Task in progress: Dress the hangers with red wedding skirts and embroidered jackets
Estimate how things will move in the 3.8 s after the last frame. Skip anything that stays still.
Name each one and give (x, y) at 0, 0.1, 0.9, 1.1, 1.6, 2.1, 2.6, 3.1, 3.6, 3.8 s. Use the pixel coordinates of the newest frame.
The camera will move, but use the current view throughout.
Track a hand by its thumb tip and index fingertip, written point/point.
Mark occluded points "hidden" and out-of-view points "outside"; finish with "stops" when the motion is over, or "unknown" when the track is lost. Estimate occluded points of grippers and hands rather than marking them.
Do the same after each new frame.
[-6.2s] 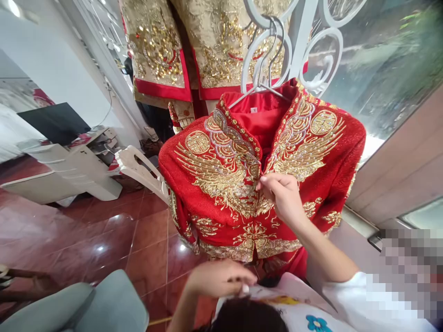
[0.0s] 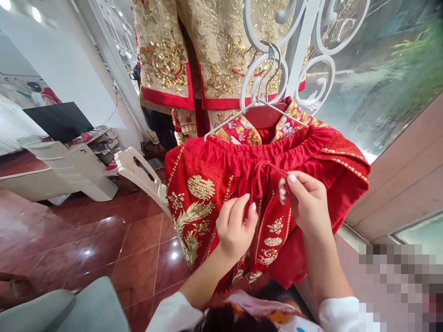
red skirt with gold embroidery: (260, 203) (259, 208) (260, 200) (258, 204) (261, 211) (262, 211) (262, 209) (263, 217) stops
left hand: (246, 202)/(246, 193) (251, 188)/(249, 181) (254, 203)/(254, 208) (247, 251)/(248, 257) (261, 206)/(264, 192) (253, 222)/(266, 212) (235, 260)/(218, 263) (269, 208)/(266, 195) (270, 211)/(259, 218) (278, 220)/(263, 221)
right hand: (286, 177)/(279, 186) (289, 174)/(283, 184) (284, 183)/(276, 191) (294, 178)/(287, 171) (277, 196)/(273, 188) (269, 291)/(283, 277) (374, 261)/(365, 252) (273, 212)/(268, 210) (272, 212)/(271, 214) (278, 218)/(275, 221)

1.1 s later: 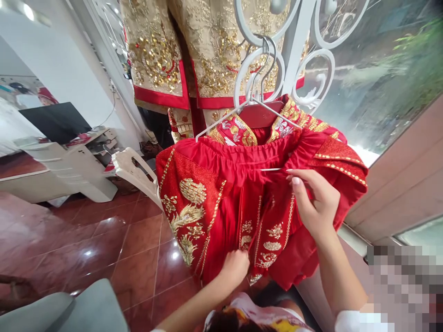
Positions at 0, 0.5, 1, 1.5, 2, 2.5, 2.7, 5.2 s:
red skirt with gold embroidery: (255, 207) (256, 218) (258, 217) (258, 214) (258, 224) (261, 223) (258, 224) hidden
left hand: (245, 254)/(246, 260) (258, 210)/(261, 195) (249, 228)/(263, 217) (225, 276)/(209, 275) (266, 212)/(263, 198) (267, 215)/(255, 223) (275, 225)/(259, 227) (282, 268)/(289, 264)
right hand: (292, 181)/(285, 173) (275, 199)/(270, 191) (265, 302)/(280, 286) (378, 275)/(368, 262) (270, 216)/(266, 213) (269, 217)/(268, 218) (275, 223)/(273, 226) unknown

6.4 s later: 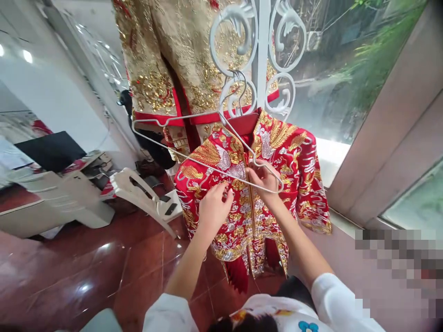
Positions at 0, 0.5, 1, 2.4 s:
white wire hanger: (215, 143) (221, 147) (243, 156) outside
red jacket with gold and silver embroidery: (249, 189) (251, 190) (251, 189) (223, 173)
left hand: (231, 189)/(231, 187) (187, 129)/(183, 119) (188, 133)/(182, 145) (268, 288)/(272, 283)
right hand: (247, 168)/(249, 168) (248, 159)/(246, 162) (248, 167)/(255, 176) outside

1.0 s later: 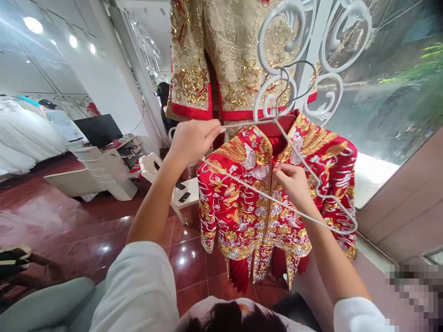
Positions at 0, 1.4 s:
white wire hanger: (270, 159) outside
red jacket with gold and silver embroidery: (270, 194) (240, 173)
left hand: (221, 128)/(212, 139) (270, 299)/(276, 295)
right hand: (273, 171)/(279, 182) outside

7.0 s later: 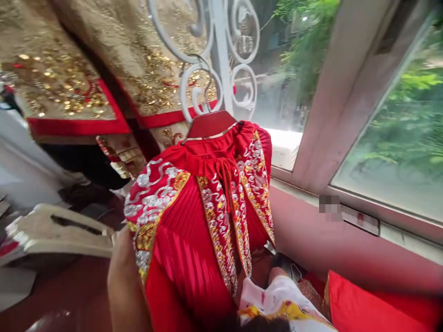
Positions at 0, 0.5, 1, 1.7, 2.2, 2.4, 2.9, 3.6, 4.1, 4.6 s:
red pleated skirt with gold and silver panels: hidden (223, 201) (228, 203) (226, 200) (226, 201) (227, 203) (226, 210) (225, 202) (228, 205) (229, 209)

